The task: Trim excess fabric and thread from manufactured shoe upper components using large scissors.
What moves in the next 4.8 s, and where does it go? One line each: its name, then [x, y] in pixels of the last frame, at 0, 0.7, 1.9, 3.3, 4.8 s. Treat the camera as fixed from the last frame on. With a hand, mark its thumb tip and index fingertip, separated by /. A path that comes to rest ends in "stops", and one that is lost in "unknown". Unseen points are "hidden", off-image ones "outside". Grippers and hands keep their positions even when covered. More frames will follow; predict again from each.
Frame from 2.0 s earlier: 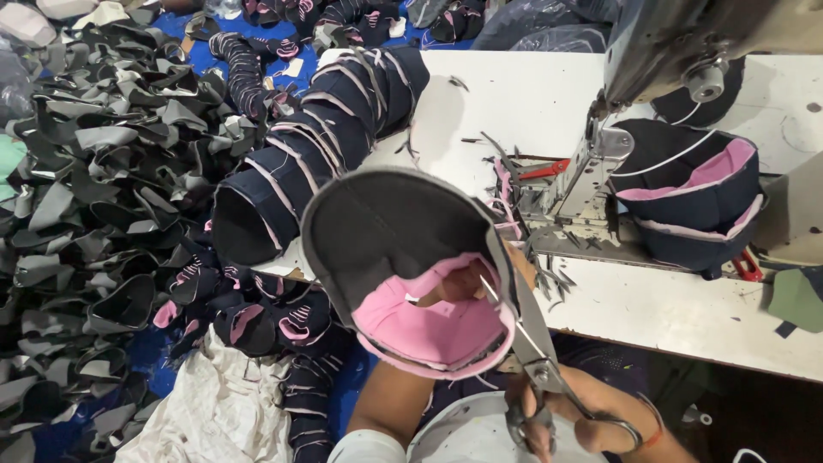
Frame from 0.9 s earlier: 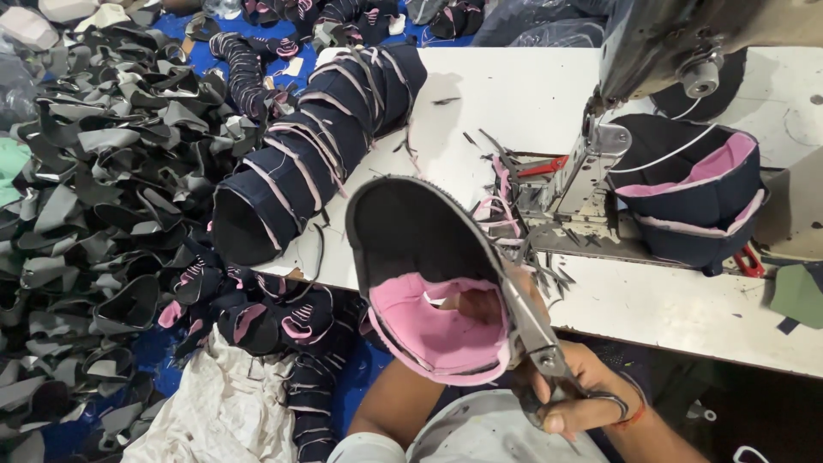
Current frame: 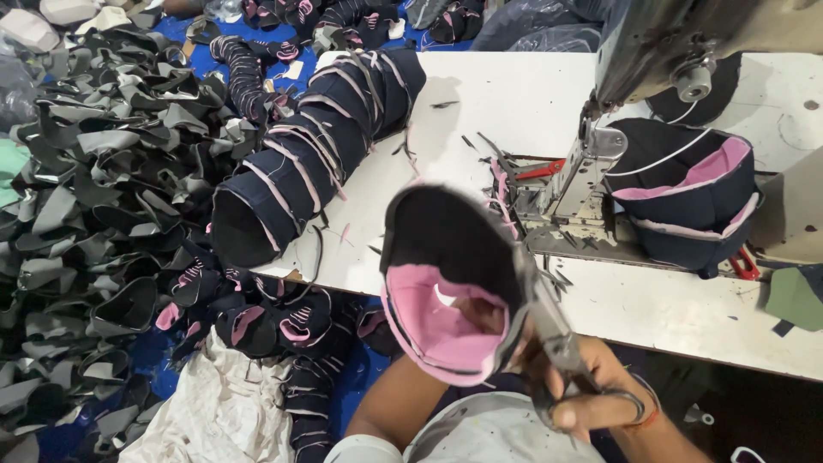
large metal scissors: [563, 354] [686, 280] [564, 319] [559, 332] [567, 327]
navy shoe upper with pink lining: [450, 283] [474, 267] [461, 245] [450, 260] [518, 239]
left hand: [497, 277]/[511, 248] [417, 236]/[438, 208] [449, 273]/[391, 205] [446, 305]/[407, 215] [515, 302]/[477, 239]
right hand: [569, 415]/[561, 393] [616, 336]/[633, 274] [563, 375]/[535, 315] [538, 387]/[537, 353] [521, 351]/[540, 323]

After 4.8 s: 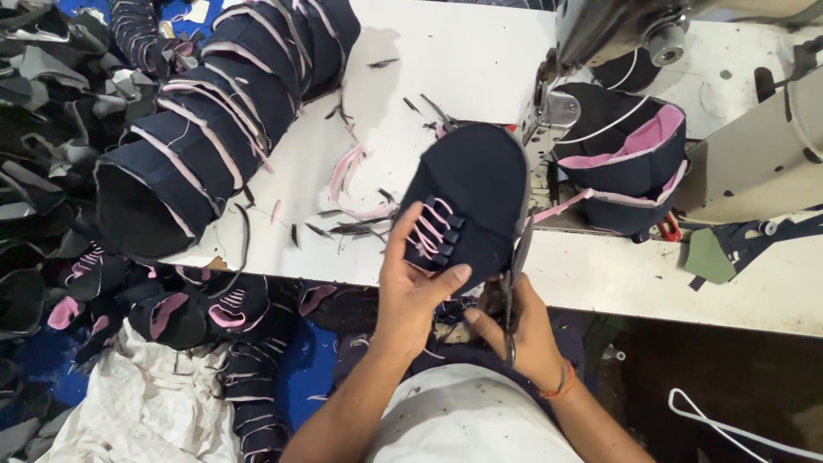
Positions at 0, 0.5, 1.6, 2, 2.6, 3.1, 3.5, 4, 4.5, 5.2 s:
large metal scissors: [512, 289] [507, 276] [529, 268] [527, 270] [513, 292] [533, 237] [577, 248] [463, 364] [470, 318] [470, 328]
navy shoe upper with pink lining: [465, 206] [423, 191] [444, 210] [428, 213] [436, 211] [441, 270] [447, 227] [386, 165] [378, 156] [382, 166]
left hand: [466, 272]/[423, 207] [442, 267]/[390, 221] [445, 282]/[409, 235] [420, 279]/[394, 228] [423, 272]/[342, 192] [425, 216]/[392, 158] [429, 298]/[446, 241] [419, 226]/[432, 195] [416, 230]/[428, 207] [429, 238]/[431, 217]
right hand: [469, 317]/[486, 287] [482, 327]/[481, 283] [504, 313]/[506, 297] [508, 321]/[511, 300] [481, 314]/[489, 294] [484, 286]/[484, 235] [508, 263]/[537, 236] [507, 427]/[439, 382] [470, 380]/[460, 345] [500, 390]/[459, 355]

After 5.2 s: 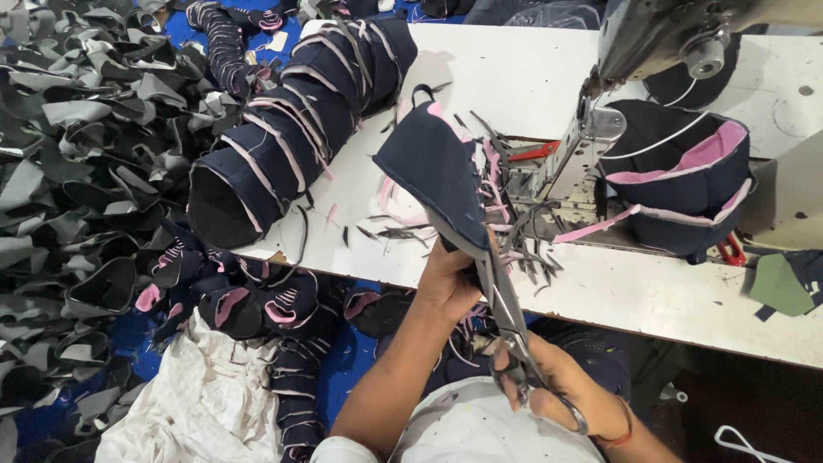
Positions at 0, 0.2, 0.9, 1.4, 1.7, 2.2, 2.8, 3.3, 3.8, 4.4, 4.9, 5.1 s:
large metal scissors: [512, 334] [517, 333] [508, 341] [524, 346] [528, 364] [531, 343] [536, 344] [636, 266] [423, 312] [464, 249] [447, 292] [487, 256]
navy shoe upper with pink lining: [437, 176] [441, 178] [445, 196] [467, 213] [451, 214] [483, 221] [490, 226] [497, 246] [400, 225] [423, 200] [420, 199] [387, 251]
left hand: [477, 246]/[480, 226] [476, 250]/[478, 231] [471, 267]/[473, 241] [474, 271]/[484, 239] [466, 268]/[471, 233] [478, 273]/[483, 240] [479, 276]/[481, 243] [465, 277]/[460, 247] [398, 279]/[368, 232] [418, 245]/[402, 179] [414, 222]/[404, 176] [352, 293]/[353, 240]
right hand: [538, 396]/[500, 361] [530, 393]/[510, 366] [516, 412]/[517, 387] [574, 408]/[519, 380] [584, 422]/[518, 394] [575, 411]/[522, 373] [566, 402]/[524, 372] [559, 312]/[584, 271] [464, 316]/[425, 287] [516, 269]/[469, 224] [501, 299]/[448, 267] [507, 283]/[496, 244]

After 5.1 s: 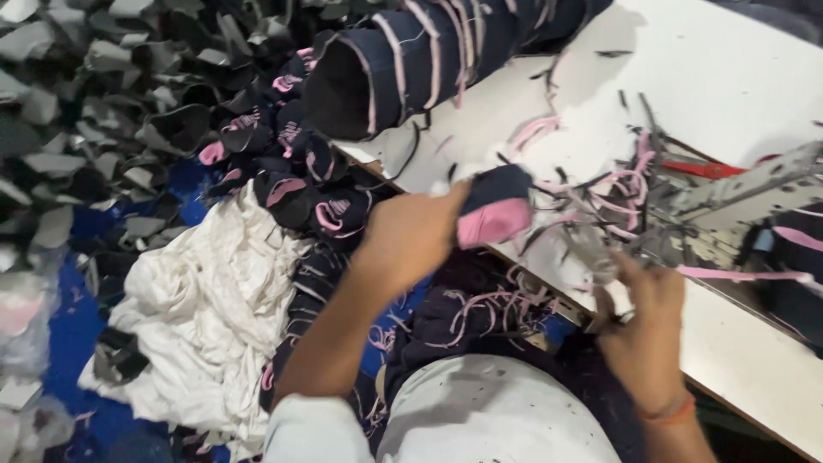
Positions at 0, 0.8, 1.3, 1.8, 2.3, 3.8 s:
large metal scissors: [594, 257] [662, 256] [637, 255] [643, 255] [641, 249] [812, 232]
navy shoe upper with pink lining: [347, 87] [347, 87] [362, 88] [372, 99] [387, 142] [699, 233]
long nested stack of navy shoe uppers: [450, 36] [450, 36] [450, 36] [450, 36] [484, 31] [502, 32]
left hand: [436, 235]/[458, 183] [319, 162]/[296, 143] [351, 107]/[299, 91] [365, 118]/[315, 72] [352, 141]/[345, 126] [724, 181]/[746, 154]
right hand: [600, 292]/[615, 249] [616, 288]/[627, 261] [597, 285]/[605, 255] [598, 287]/[604, 257] [599, 283]/[608, 257] [703, 263]/[757, 232]

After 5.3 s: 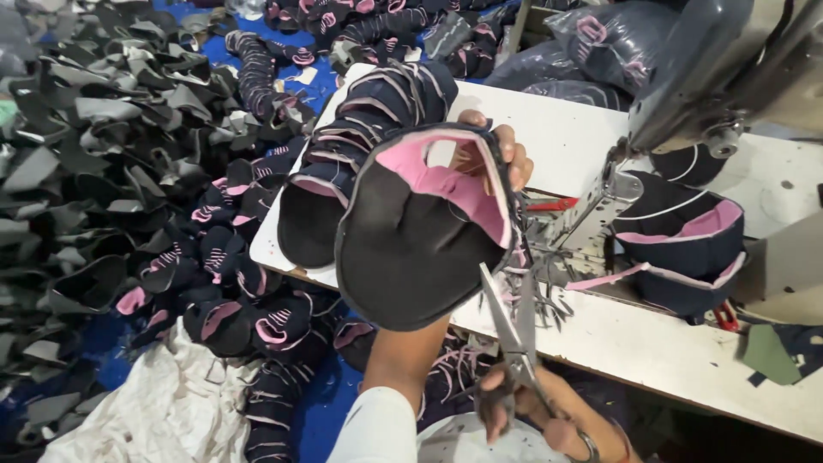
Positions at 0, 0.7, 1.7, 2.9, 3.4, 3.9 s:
large metal scissors: [518, 360] [518, 319] [535, 293] [527, 292] [559, 299] [535, 320]
navy shoe upper with pink lining: [424, 225] [419, 235] [422, 238] [406, 222] [497, 234] [450, 201]
left hand: [446, 144]/[482, 125] [444, 152]/[484, 139] [465, 160]/[493, 171] [485, 194]/[515, 207] [468, 185]/[478, 137] [489, 183]/[518, 205]
right hand: [549, 421]/[490, 372] [510, 363]/[510, 351] [592, 340]/[518, 330] [573, 338]/[517, 324] [601, 338]/[552, 341] [543, 367]/[528, 360]

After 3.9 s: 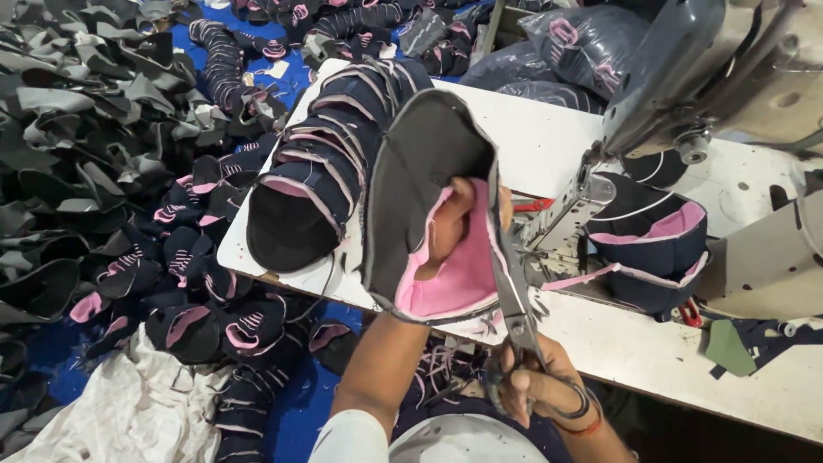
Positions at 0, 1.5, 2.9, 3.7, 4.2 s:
large metal scissors: [518, 328] [527, 329] [538, 324] [538, 327] [569, 316]
navy shoe upper with pink lining: [433, 208] [419, 234] [416, 250] [421, 268] [479, 245]
left hand: [473, 190]/[501, 213] [483, 224]/[506, 238] [477, 248]/[496, 276] [461, 252]/[474, 248] [430, 216]/[438, 194]
right hand: [527, 376]/[512, 369] [524, 379]/[520, 371] [599, 362]/[531, 371] [551, 384]/[536, 368] [563, 386]/[536, 350]

